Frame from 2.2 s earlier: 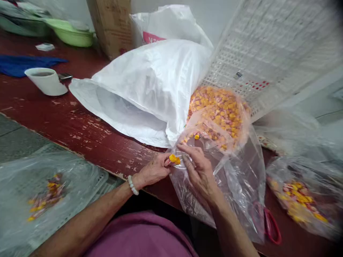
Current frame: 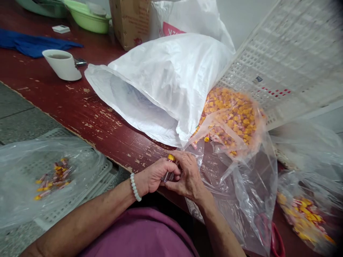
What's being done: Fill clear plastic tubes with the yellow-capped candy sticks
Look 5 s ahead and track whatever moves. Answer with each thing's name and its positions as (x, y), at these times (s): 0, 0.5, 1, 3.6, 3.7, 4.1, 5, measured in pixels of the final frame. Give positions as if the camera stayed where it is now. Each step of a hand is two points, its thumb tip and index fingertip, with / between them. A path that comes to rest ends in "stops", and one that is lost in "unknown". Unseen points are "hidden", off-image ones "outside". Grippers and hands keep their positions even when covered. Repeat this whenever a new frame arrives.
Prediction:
left hand: (178, 176)/(179, 176) (177, 174)/(179, 175) (171, 179)/(178, 177) (166, 100)/(164, 99) (166, 110)/(165, 108) (168, 138)/(171, 126) (144, 128)/(147, 123)
right hand: (165, 181)/(169, 156) (161, 185)/(179, 148) (157, 191)/(168, 155) (209, 145)/(208, 150) (209, 143)/(208, 147) (202, 146)/(200, 144) (172, 143)/(165, 137)

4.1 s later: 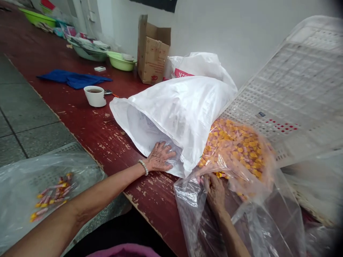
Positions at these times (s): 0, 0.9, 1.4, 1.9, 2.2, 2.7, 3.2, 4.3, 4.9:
bunch of clear tubes with yellow-capped candy sticks: hidden hidden (146, 152) (154, 172) (159, 178) (153, 164) (163, 156) (184, 193) (191, 206)
left hand: (172, 165)/(176, 154) (151, 153)/(154, 148) (147, 153)/(148, 149) (149, 176)/(151, 170) (159, 191)/(165, 179) (159, 165)/(161, 163) (164, 159)/(167, 153) (184, 204)/(191, 194) (191, 217)/(199, 211)
right hand: (207, 178)/(205, 175) (176, 172)/(170, 165) (171, 170)/(168, 166) (163, 175)/(166, 168) (162, 182)/(168, 169) (182, 187)/(183, 174) (215, 198)/(217, 194) (211, 194)/(211, 187) (233, 191)/(226, 184)

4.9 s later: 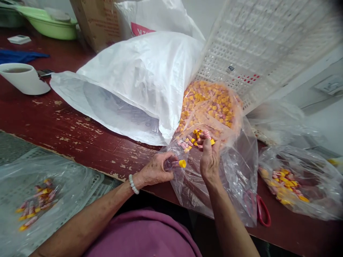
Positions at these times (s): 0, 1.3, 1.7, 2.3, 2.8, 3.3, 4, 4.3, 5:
bunch of clear tubes with yellow-capped candy sticks: (173, 164) (180, 175) (161, 153) (164, 155) (169, 160) (165, 155) (172, 159) (173, 163) (162, 166)
left hand: (173, 172)/(180, 165) (177, 184)/(181, 178) (165, 165)/(165, 156) (167, 167)/(169, 157) (173, 172)/(176, 162) (169, 170)/(172, 160) (177, 172)/(179, 164) (173, 173)/(178, 166) (167, 181)/(169, 174)
right hand: (204, 139)/(200, 137) (194, 143)/(191, 136) (185, 148)/(185, 144) (192, 143)/(192, 143) (187, 151)/(188, 141) (197, 144)/(196, 140) (174, 157)/(175, 154) (193, 147)/(189, 142) (153, 186)/(160, 156)

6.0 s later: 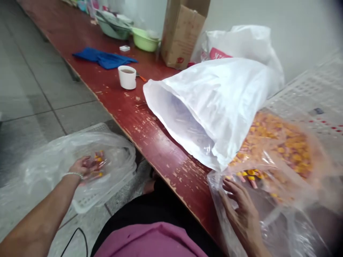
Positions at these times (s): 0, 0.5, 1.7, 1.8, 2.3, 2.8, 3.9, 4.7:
bunch of clear tubes with yellow-capped candy sticks: hidden hidden hidden hidden (209, 146) (212, 147) (221, 166) (218, 179)
right hand: (222, 192)/(223, 182) (218, 159)/(213, 147) (213, 152)/(214, 147) (212, 153)/(215, 145) (212, 153)/(212, 145) (210, 151)/(211, 147) (222, 171)/(226, 160) (225, 188)/(222, 184)

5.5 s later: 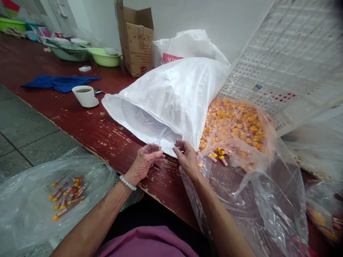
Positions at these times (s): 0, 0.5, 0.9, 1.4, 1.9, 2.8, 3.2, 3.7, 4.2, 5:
bunch of clear tubes with yellow-capped candy sticks: (155, 154) (172, 163) (172, 164) (185, 174) (182, 176) (181, 172) (190, 177) (178, 171) (181, 170) (194, 186)
left hand: (163, 152)/(161, 149) (182, 173)/(179, 156) (183, 173)/(182, 161) (190, 183)/(195, 171) (190, 187)/(190, 175) (185, 181)/(188, 173) (196, 188)/(195, 175) (181, 182)/(184, 175) (185, 183)/(186, 176) (189, 193)/(195, 191)
right hand: (174, 149)/(175, 144) (182, 171)/(177, 157) (223, 160)/(219, 155) (214, 167)/(213, 164) (189, 189)/(188, 175) (222, 162)/(220, 158) (204, 184)/(204, 174) (219, 165)/(213, 160) unknown

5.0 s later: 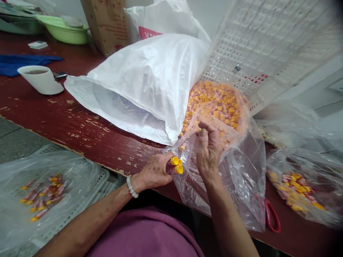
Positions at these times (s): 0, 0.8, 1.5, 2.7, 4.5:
bunch of clear tubes with yellow-capped candy sticks: (174, 166) (160, 156) (173, 160) (155, 165) hidden
left hand: (170, 172)/(175, 169) (165, 169)/(166, 160) (173, 168)/(178, 159) (162, 177)/(167, 167) (40, 161)/(24, 157)
right hand: (195, 137)/(192, 128) (182, 149)/(179, 142) (174, 160)/(172, 153) (147, 182)/(151, 158) (153, 131)/(144, 125)

